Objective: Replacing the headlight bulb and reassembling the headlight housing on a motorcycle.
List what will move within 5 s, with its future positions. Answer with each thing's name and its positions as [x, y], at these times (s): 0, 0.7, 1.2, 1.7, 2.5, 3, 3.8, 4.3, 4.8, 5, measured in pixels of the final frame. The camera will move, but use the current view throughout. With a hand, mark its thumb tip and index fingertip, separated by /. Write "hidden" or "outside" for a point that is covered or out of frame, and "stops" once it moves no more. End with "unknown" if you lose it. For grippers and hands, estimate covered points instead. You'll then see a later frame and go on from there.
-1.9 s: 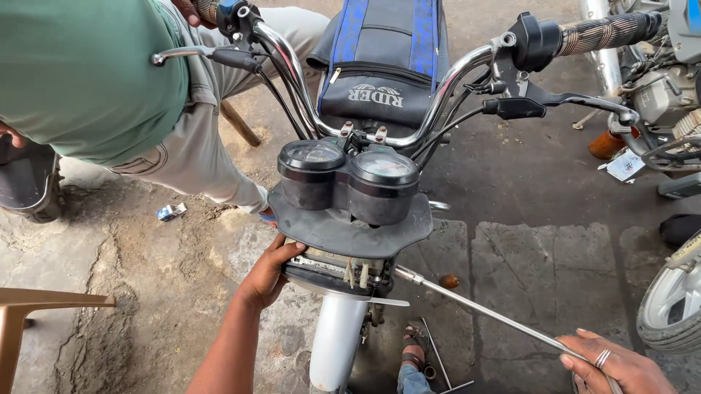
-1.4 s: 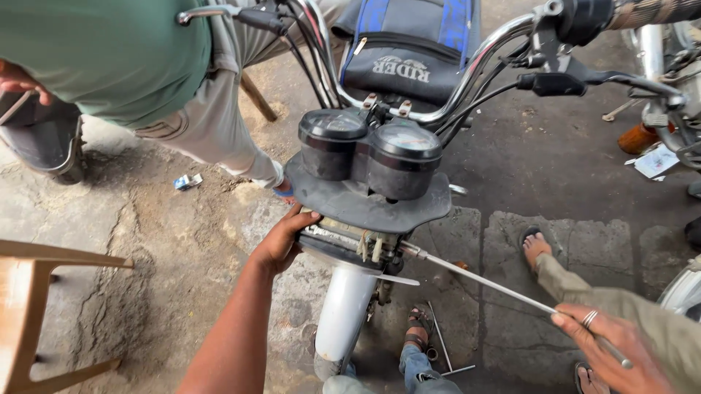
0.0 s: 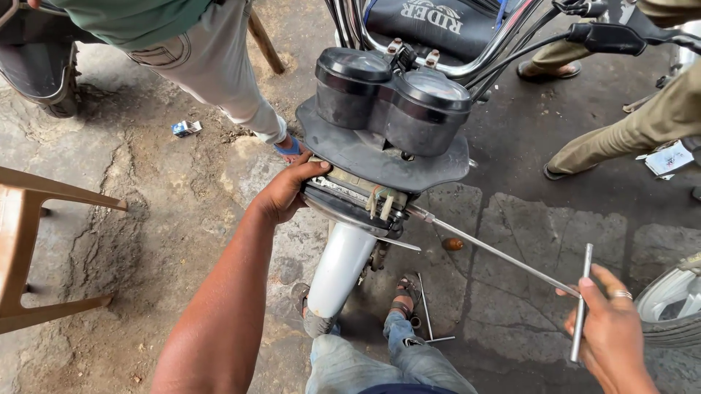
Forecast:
long chrome T-handle socket wrench: [504, 257] [510, 258] [502, 256] [494, 253] [494, 258] [496, 258] [499, 259] [528, 286] [296, 275] [207, 228]
left hand: [326, 163]/[323, 153] [329, 164]/[322, 151] [327, 162]/[323, 151] [319, 145]/[320, 139] [326, 153]/[334, 158] [325, 157]/[331, 155] [324, 156]/[331, 154] [310, 147]/[320, 147] [271, 290]/[287, 260] [228, 237]/[246, 230]
right hand: [587, 280]/[586, 268] [570, 309]/[572, 290] [568, 284]/[567, 302] [550, 292]/[545, 296] [558, 286]/[546, 297] [559, 281]/[548, 298] [574, 285]/[571, 307] [630, 302]/[622, 306] [292, 287]/[298, 267] [223, 287]/[216, 274]

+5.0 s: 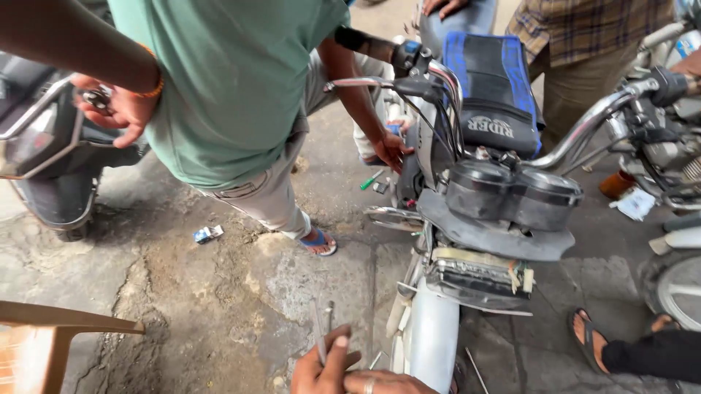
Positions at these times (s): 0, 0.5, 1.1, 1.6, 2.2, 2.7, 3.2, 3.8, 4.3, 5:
long chrome T-handle socket wrench: [323, 334] [237, 371] [273, 303] [282, 252] [299, 223] [297, 222] [305, 231] [309, 229] [310, 226] [387, 248]
left hand: [341, 339]/[343, 329] [236, 391]/[230, 385] [224, 344]/[231, 335] [241, 279]/[251, 264] [254, 240]/[265, 238] [249, 247]/[260, 223] [228, 246]/[237, 244] [251, 242]/[261, 240] [253, 240]/[264, 229] [316, 297]/[322, 310]
right hand: [374, 388]/[354, 378] [409, 366]/[400, 369] [331, 269]/[316, 283] [341, 262]/[328, 275] [349, 246]/[337, 256] [353, 246]/[341, 255] [356, 248]/[341, 257] [354, 249]/[339, 258] [358, 248]/[341, 257] [339, 322]/[353, 301]

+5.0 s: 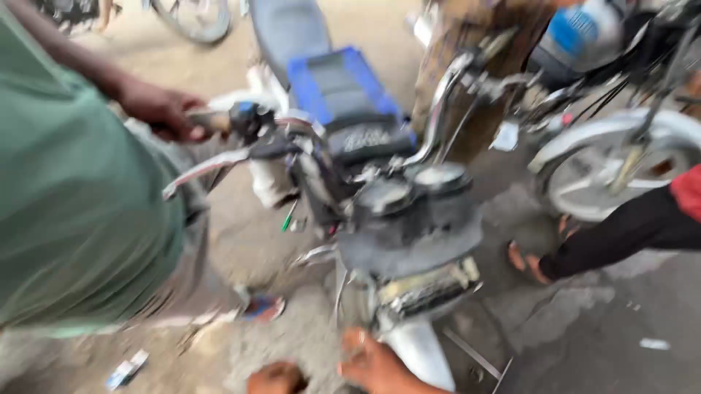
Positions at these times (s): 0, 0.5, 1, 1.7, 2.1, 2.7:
rectangular motorcycle headlight unit: [427, 292] [427, 292] [427, 292] [443, 262] [453, 259] [449, 259]
right hand: [342, 357]/[346, 326] [457, 337]/[454, 331] [495, 356]/[489, 360] [457, 244]/[460, 238] [449, 257]/[451, 239] [445, 252]/[438, 243]

